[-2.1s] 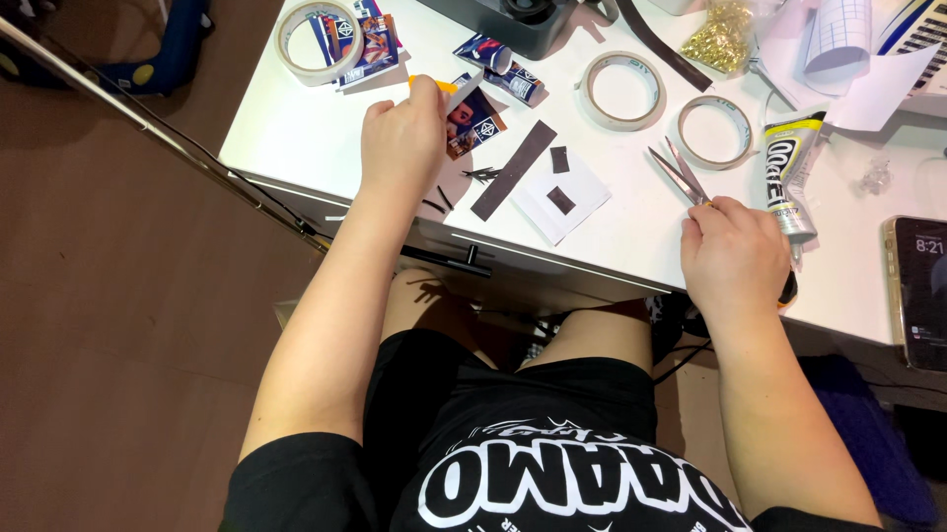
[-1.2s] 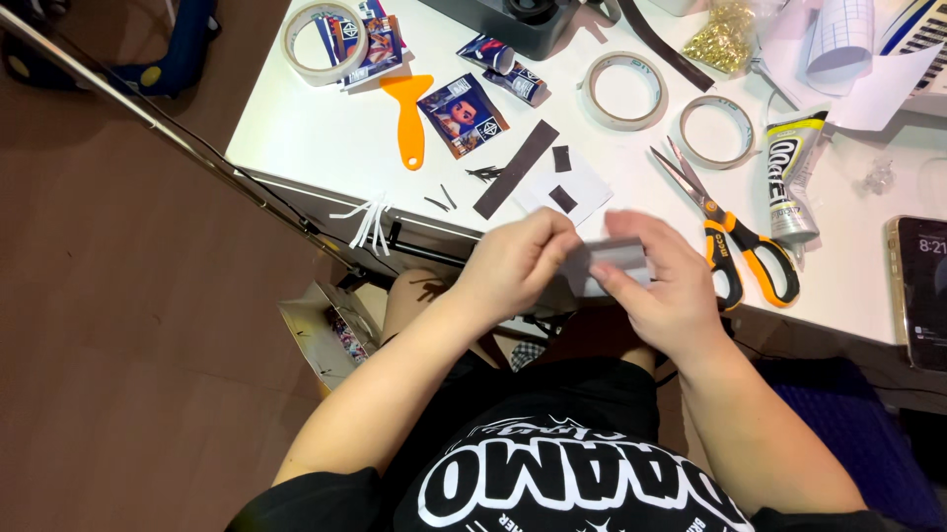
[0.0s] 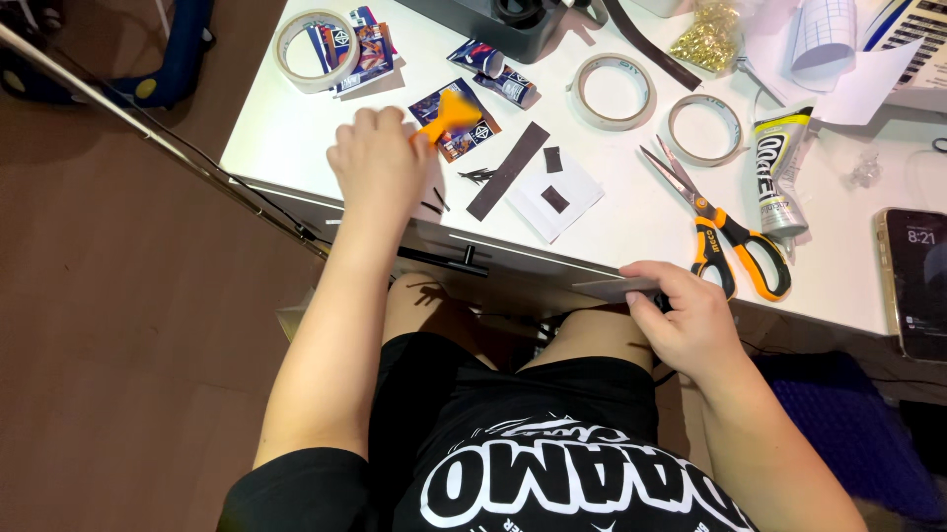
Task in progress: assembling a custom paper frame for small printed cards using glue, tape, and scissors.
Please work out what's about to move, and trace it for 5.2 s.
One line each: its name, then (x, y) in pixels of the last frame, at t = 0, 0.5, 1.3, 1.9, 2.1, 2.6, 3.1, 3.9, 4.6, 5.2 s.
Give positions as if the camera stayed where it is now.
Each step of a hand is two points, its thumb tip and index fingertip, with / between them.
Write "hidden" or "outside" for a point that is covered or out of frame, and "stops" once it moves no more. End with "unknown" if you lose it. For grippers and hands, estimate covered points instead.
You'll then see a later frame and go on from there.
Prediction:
orange plastic scraper: (444, 118) (404, 119) stops
white-backed printed card: (616, 287) (653, 259) (611, 234) (606, 228) (595, 188) (589, 208) stops
large glue tube: (778, 171) (778, 171) (778, 171) (778, 171) (774, 148) (812, 156) (693, 183) (663, 198) (660, 192) (663, 181)
short dark magnetic strip: (507, 171) (507, 171) (486, 135) (477, 152) stops
left hand: (424, 135)/(408, 124) (486, 159)/(481, 141) (512, 182)/(506, 160) (564, 240)/(582, 239) (562, 202)/(571, 196) (563, 231)/(572, 233) (569, 255)/(580, 229) (567, 244)/(579, 226) (566, 245)/(579, 226) (559, 252)/(579, 225)
right hand: (635, 294)/(627, 272) (679, 259)/(657, 221) (624, 219)/(602, 197) (725, 160)/(741, 135) (760, 178)/(802, 150) (825, 168)/(841, 142) (703, 190)/(688, 168) (642, 216)/(667, 184) (640, 207)/(667, 171) (641, 197)/(676, 159)

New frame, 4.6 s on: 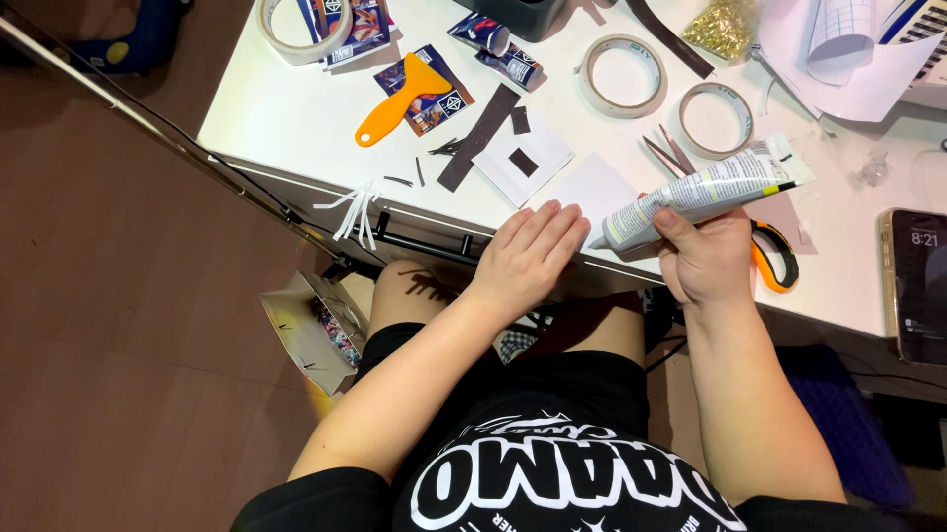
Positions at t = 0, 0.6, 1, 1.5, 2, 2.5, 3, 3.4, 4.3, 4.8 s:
large glue tube: (698, 197) (704, 188) (708, 188) (714, 188) (716, 183) (717, 182) (721, 180) (725, 181) (729, 178) (734, 171)
left hand: (570, 240)/(585, 221) (562, 247)/(584, 220) (563, 249)/(585, 220) (557, 253)/(584, 219) (560, 262)/(583, 221) (565, 260)/(583, 221) (563, 269)/(582, 222) (564, 266)/(583, 222) (562, 257)/(583, 222) (564, 252)/(583, 222)
right hand: (649, 203)/(680, 165) (651, 192)/(689, 153) (650, 204)/(687, 170) (651, 202)/(679, 172) (656, 196)/(687, 163) (660, 192)/(695, 156) (661, 190)/(693, 160) (669, 185)/(701, 156) (680, 189)/(711, 155) (685, 188)/(711, 151)

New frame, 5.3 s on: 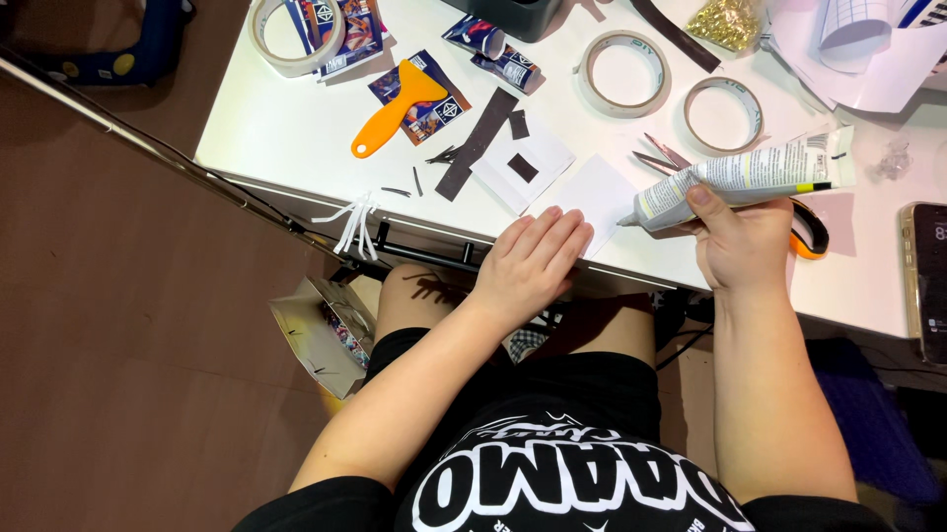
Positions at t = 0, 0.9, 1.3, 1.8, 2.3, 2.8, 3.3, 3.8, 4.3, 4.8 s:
large glue tube: (741, 179) (751, 174) (756, 173) (762, 175) (771, 174) (776, 175) (785, 170) (709, 200) (713, 202) (744, 178)
right hand: (692, 188)/(719, 149) (701, 180)/(729, 150) (704, 178)/(737, 137) (710, 174)/(745, 136) (717, 169)/(746, 144) (723, 167)/(754, 147) (743, 166)/(756, 150) (661, 210)/(679, 181) (665, 210)/(690, 179) (697, 183)/(723, 162)

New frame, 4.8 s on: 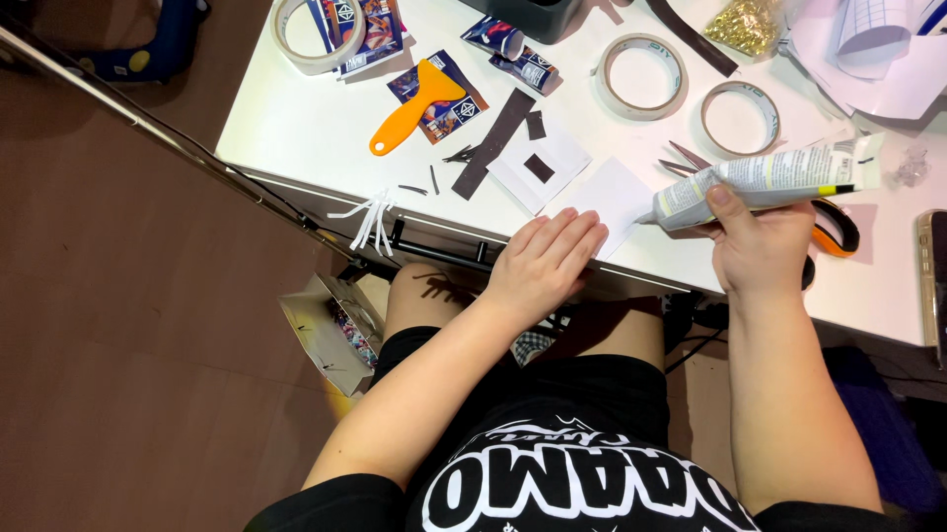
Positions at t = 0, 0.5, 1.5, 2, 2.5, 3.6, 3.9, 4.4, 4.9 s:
large glue tube: (761, 182) (789, 176) (729, 206) (763, 185) (784, 175) (786, 188) (805, 177) (763, 182) (753, 184)
left hand: (574, 265)/(600, 228) (578, 261)/(600, 228) (593, 242)/(601, 228) (576, 263)/(600, 229) (578, 262)/(600, 229) (590, 243)/(601, 230) (586, 251)/(602, 228) (590, 244)/(600, 230) (581, 247)/(600, 229)
right hand: (713, 186)/(739, 166) (735, 173)/(764, 149) (678, 213)/(694, 194) (715, 186)/(743, 163) (726, 173)/(751, 158) (730, 193)/(779, 146) (747, 185)/(787, 136) (708, 194)/(744, 156) (692, 196)/(710, 176)

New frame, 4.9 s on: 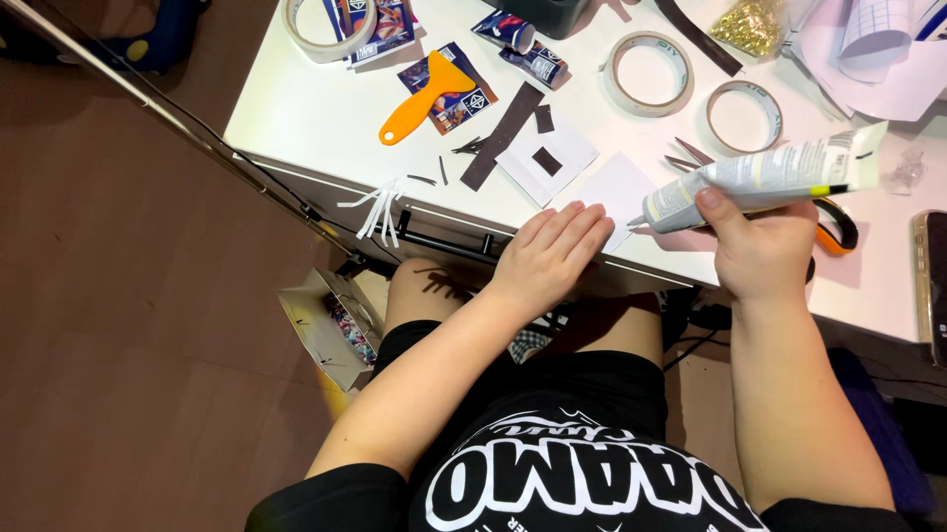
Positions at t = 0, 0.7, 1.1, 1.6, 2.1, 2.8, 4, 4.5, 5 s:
large glue tube: (759, 179) (744, 175) (752, 159) (738, 159) (745, 150) (891, 137) (913, 159) (822, 187) (813, 178)
left hand: (589, 239)/(608, 222) (595, 237)/(608, 222) (597, 235)/(608, 223) (592, 237)/(607, 222) (591, 239)/(608, 223) (585, 252)/(609, 222) outside/(757, 488) outside unknown
right hand: (700, 190)/(717, 171) (693, 190)/(708, 177) (697, 174)/(711, 153) (685, 176)/(702, 161) (693, 169)/(710, 153) (875, 125)/(941, 83) (895, 151)/outside (829, 177)/(859, 158) (853, 167)/(872, 166)

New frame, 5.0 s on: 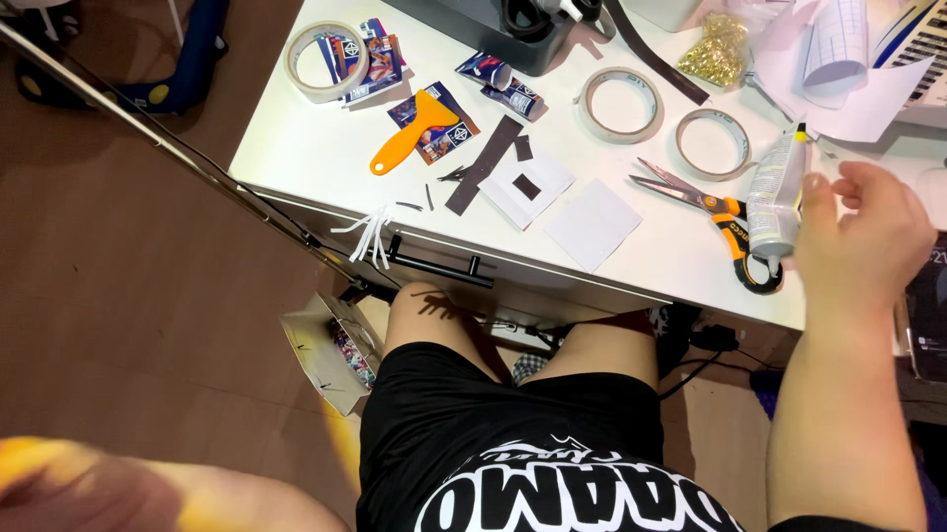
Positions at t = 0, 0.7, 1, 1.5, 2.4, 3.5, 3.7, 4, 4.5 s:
short dark magnetic strip: (484, 166) (484, 166) (484, 166) (484, 166) (478, 136) (558, 224) (549, 239) (542, 259) (552, 272)
right hand: (811, 178)/(830, 177) (660, 190)/(654, 194) (667, 186)/(659, 183) (679, 189)/(656, 191) (668, 184)/(651, 187) (555, 234)/(543, 239) (541, 247)/(539, 260) (532, 269)/(530, 265) (536, 281)/(547, 252)

